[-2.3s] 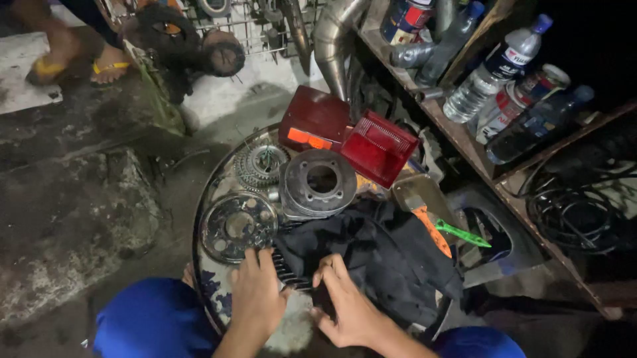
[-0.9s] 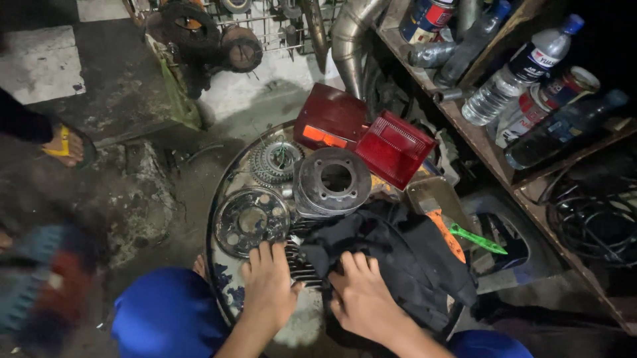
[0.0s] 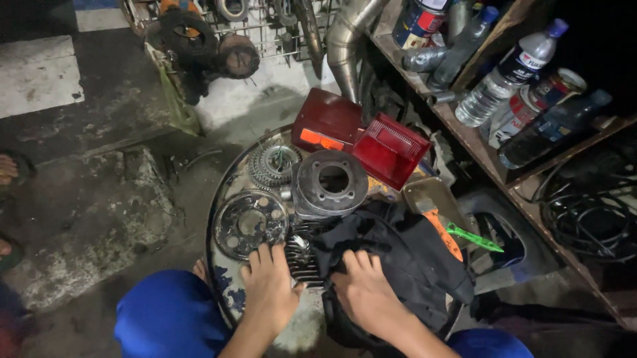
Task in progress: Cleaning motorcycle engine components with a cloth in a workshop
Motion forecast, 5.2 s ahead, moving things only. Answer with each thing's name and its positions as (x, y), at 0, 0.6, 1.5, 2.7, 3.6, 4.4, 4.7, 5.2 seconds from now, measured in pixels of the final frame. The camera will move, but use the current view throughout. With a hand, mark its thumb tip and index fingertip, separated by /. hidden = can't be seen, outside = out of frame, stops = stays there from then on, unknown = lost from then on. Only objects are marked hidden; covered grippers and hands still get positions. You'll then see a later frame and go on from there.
black cloth: (396, 261) (377, 268) (375, 266) (396, 263) (398, 263) (404, 260) stops
right hand: (337, 287)/(341, 288) (411, 245)/(409, 236) (408, 248)/(408, 226) (342, 303)/(339, 293) (334, 310)/(351, 304) (336, 293)/(336, 287) (326, 295)/(333, 286) (333, 299)/(336, 285)

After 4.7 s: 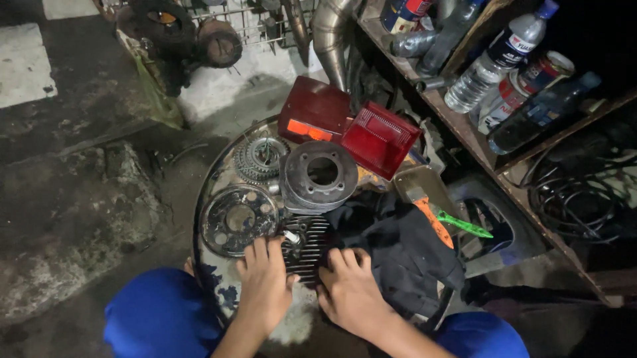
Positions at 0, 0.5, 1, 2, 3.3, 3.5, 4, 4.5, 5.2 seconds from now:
black cloth: (396, 251) (396, 250) (397, 251) (397, 250) (365, 262) (365, 266) (377, 251) (382, 250) (382, 253)
black finned cylinder head with spark plug: (303, 249) (302, 247) (302, 247) (301, 245) (301, 250) (304, 250) (292, 258) (293, 254) (292, 252)
left hand: (296, 278)/(282, 243) (297, 279)/(277, 238) (297, 277)/(277, 237) (296, 277)/(274, 237) stops
right hand: (317, 289)/(324, 279) (325, 292)/(327, 278) (330, 287)/(328, 281) (329, 283)/(330, 282) (415, 232)/(407, 224) (376, 232)/(376, 212) (313, 295)/(302, 260) (310, 290)/(309, 249) (301, 279)/(304, 262)

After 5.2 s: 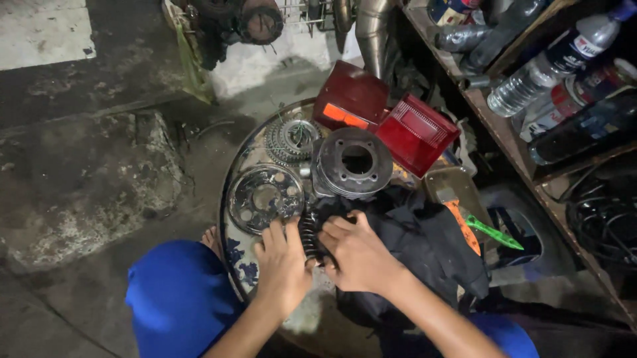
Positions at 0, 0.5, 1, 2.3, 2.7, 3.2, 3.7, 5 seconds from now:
left hand: (311, 263)/(296, 222) (318, 261)/(293, 218) (315, 260)/(293, 218) (316, 259)/(297, 216) (317, 259)/(300, 216) (314, 258)/(296, 213) (314, 260)/(295, 213) (314, 259)/(312, 223)
right hand: (324, 265)/(328, 248) (343, 265)/(324, 235) (346, 248)/(332, 241) (347, 244)/(332, 245) (338, 242)/(337, 248) (332, 244)/(334, 247) (337, 243)/(332, 244) (332, 242)/(337, 244)

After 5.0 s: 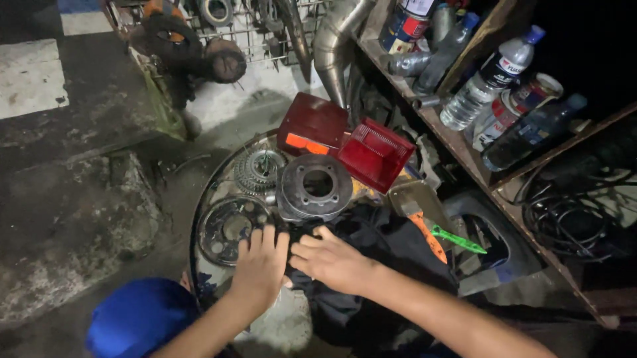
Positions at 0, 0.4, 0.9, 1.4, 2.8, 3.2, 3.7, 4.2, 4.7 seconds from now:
black cloth: (380, 259) (380, 256) (379, 255) (379, 254) (382, 257) (377, 261) (367, 277) (373, 262) (372, 257)
left hand: (287, 285)/(281, 249) (289, 282)/(285, 230) (290, 283)/(281, 228) (289, 282)/(281, 226) (283, 284)/(276, 224) (284, 287)/(281, 230) (292, 298)/(278, 229) (288, 294)/(280, 234) (292, 287)/(284, 232)
right hand: (298, 266)/(303, 268) (306, 268)/(303, 272) (308, 270)/(299, 268) (304, 264)/(307, 269) (312, 276)/(301, 269) (306, 277)/(301, 263) (324, 228)/(323, 232) (308, 281)/(292, 257) (306, 290)/(294, 253)

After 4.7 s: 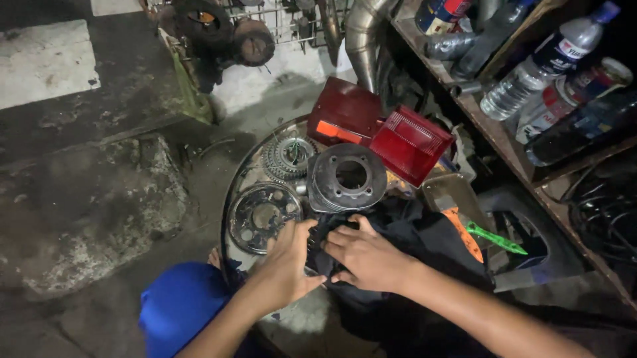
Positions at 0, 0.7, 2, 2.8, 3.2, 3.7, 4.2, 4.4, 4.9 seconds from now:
right hand: (336, 284)/(324, 246) (356, 277)/(338, 253) (356, 272)/(337, 254) (353, 271)/(331, 245) (352, 275)/(332, 244) (353, 278)/(330, 248) (354, 277)/(338, 255) stops

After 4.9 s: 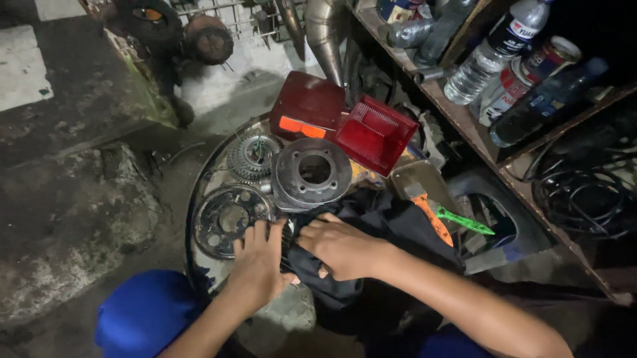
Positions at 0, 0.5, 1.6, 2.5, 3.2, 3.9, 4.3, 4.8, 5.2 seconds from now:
right hand: (324, 271)/(310, 254) (321, 276)/(300, 241) (324, 271)/(307, 253) (324, 269)/(311, 253) (322, 272)/(307, 254) (322, 269)/(303, 250) (315, 274)/(302, 242) (320, 278)/(310, 251) (320, 274)/(299, 240)

